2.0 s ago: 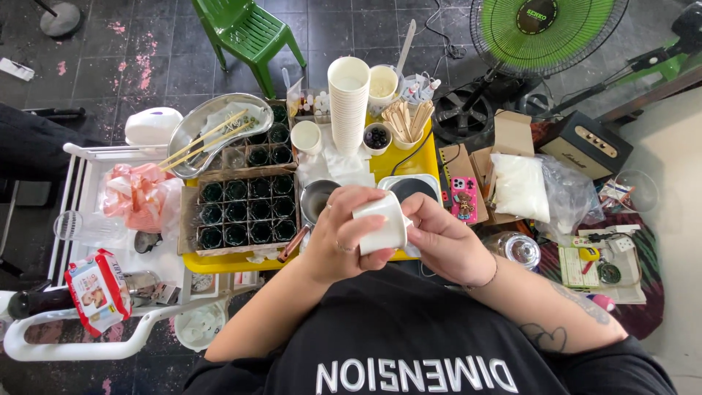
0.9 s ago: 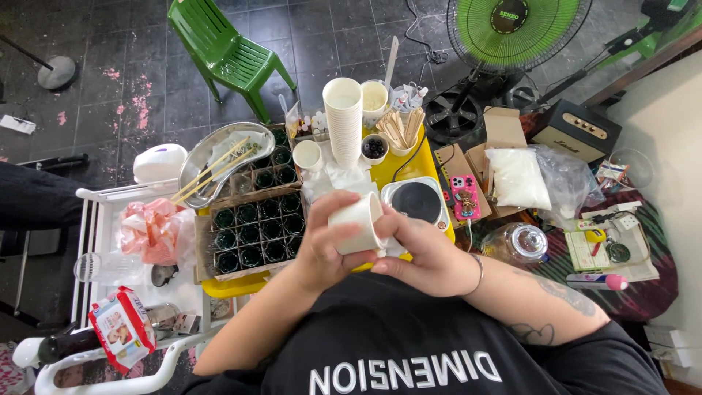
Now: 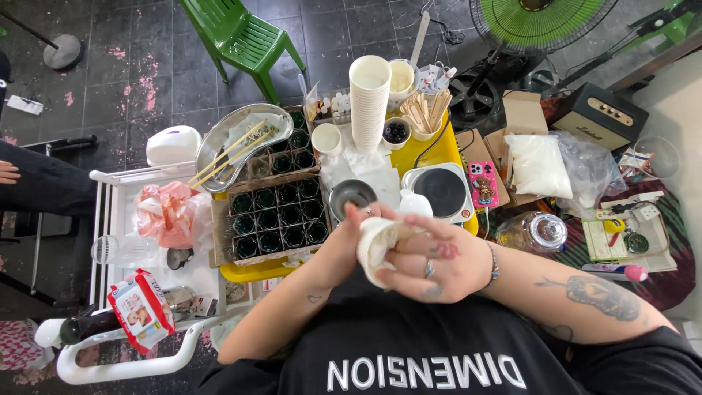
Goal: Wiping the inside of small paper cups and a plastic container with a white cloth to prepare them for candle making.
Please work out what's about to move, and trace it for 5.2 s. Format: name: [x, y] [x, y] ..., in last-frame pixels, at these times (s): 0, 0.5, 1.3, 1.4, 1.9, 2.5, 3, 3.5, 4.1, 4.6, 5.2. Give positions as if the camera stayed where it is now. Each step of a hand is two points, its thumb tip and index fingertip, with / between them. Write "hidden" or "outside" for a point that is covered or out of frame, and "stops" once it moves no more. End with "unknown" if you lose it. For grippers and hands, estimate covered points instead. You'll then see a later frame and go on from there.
white paper cup: [381, 250] [379, 258] [383, 210] [382, 209] [411, 263] [323, 135] hidden hidden [328, 133] stops
white paper cup: [370, 74] [370, 74] [370, 74] [370, 74] [370, 74] [370, 74] [370, 74] [368, 59] [374, 156] [401, 174] [392, 171]
white cloth: [382, 248] [378, 259] [379, 237] [387, 244] [395, 209] [535, 227] [511, 249] [485, 264] hidden hidden [445, 195]
left hand: [350, 207]/[395, 217] [359, 216]/[398, 226] [375, 246]/[375, 233] [379, 249]/[379, 234] [382, 268]/[404, 287] [333, 147]/[333, 142] [362, 99]/[370, 72] [377, 91]/[371, 82] [377, 175]/[380, 150] [402, 191]/[418, 165] [400, 198]/[377, 133]
right hand: [401, 274]/[381, 272] [392, 296]/[376, 282] [399, 260]/[375, 258] [406, 258]/[384, 239] [418, 216]/[394, 218] [564, 224]/[538, 209] [531, 237]/[518, 228] [489, 249]/[474, 244] [399, 240]/[413, 172] [386, 237]/[388, 197] [437, 224]/[452, 162]

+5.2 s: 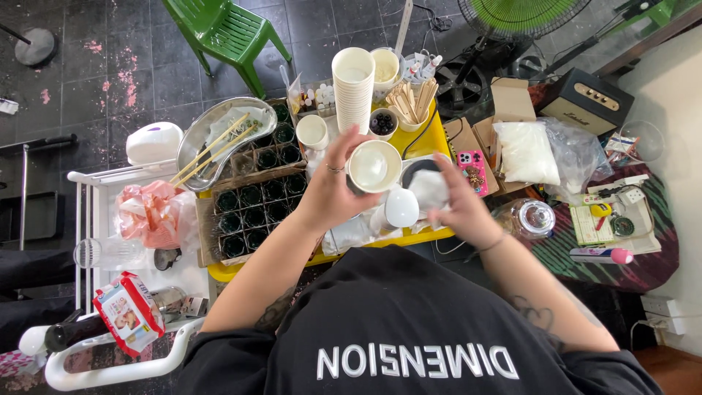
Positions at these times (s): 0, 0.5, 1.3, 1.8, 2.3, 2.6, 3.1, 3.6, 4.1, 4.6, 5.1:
white paper cup: [373, 168] [372, 221] [358, 208] [365, 221] [345, 218] [358, 205] [361, 212] [360, 203] [373, 203] [382, 229] [397, 247]
white cloth: [429, 189] [395, 232] [369, 244] [377, 236] [385, 228] [366, 247] [394, 238] [383, 182] [406, 202] [429, 223] [420, 196]
left hand: [384, 195]/[356, 130] [373, 251]/[382, 197] [334, 190]/[357, 177] [350, 188]/[375, 196] [339, 232]/[337, 193] [321, 182]/[352, 178] [351, 225]/[358, 182] [380, 230]/[348, 176] [371, 234]/[361, 167] [391, 267]/[380, 174] [395, 267]/[384, 257]
right hand: [422, 218]/[436, 155] [408, 245]/[389, 240] [379, 245]/[360, 236] [396, 231]/[375, 234] [385, 237]/[364, 227] [367, 256]/[355, 233] [370, 259]/[366, 232] [384, 233]/[376, 217] [400, 222]/[393, 217] [419, 238]/[410, 234] [428, 197]/[430, 175]

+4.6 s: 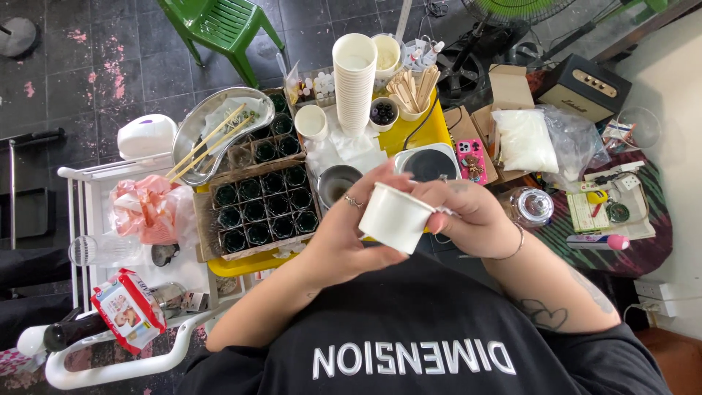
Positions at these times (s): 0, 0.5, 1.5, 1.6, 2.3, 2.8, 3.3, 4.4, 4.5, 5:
white paper cup: [395, 218] [409, 237] [426, 256] [372, 190] [316, 118] hidden hidden [311, 120] stops
white paper cup: [354, 54] [354, 54] [354, 54] [354, 54] [354, 54] [358, 53] [344, 48] [406, 157] [403, 152] [382, 184]
white cloth: [441, 212] [430, 185] [446, 230] [447, 234] [499, 221] [477, 226] [453, 244] hidden hidden [495, 154]
left hand: [404, 257]/[391, 163] [406, 257]/[394, 248] [394, 255]/[408, 281] [360, 214]/[365, 211] [330, 133]/[323, 115] [361, 77]/[370, 69] [369, 68]/[351, 73] [399, 170]/[412, 157] [398, 172]/[407, 153] [388, 213]/[354, 156]
right hand: [431, 227]/[421, 223] [438, 186]/[440, 164] [439, 211]/[405, 223] [458, 220]/[429, 221] [515, 211]/[492, 207] [488, 216]/[471, 213] [436, 237]/[449, 242] [386, 226]/[394, 173] [396, 240]/[394, 173] [496, 158]/[503, 123]

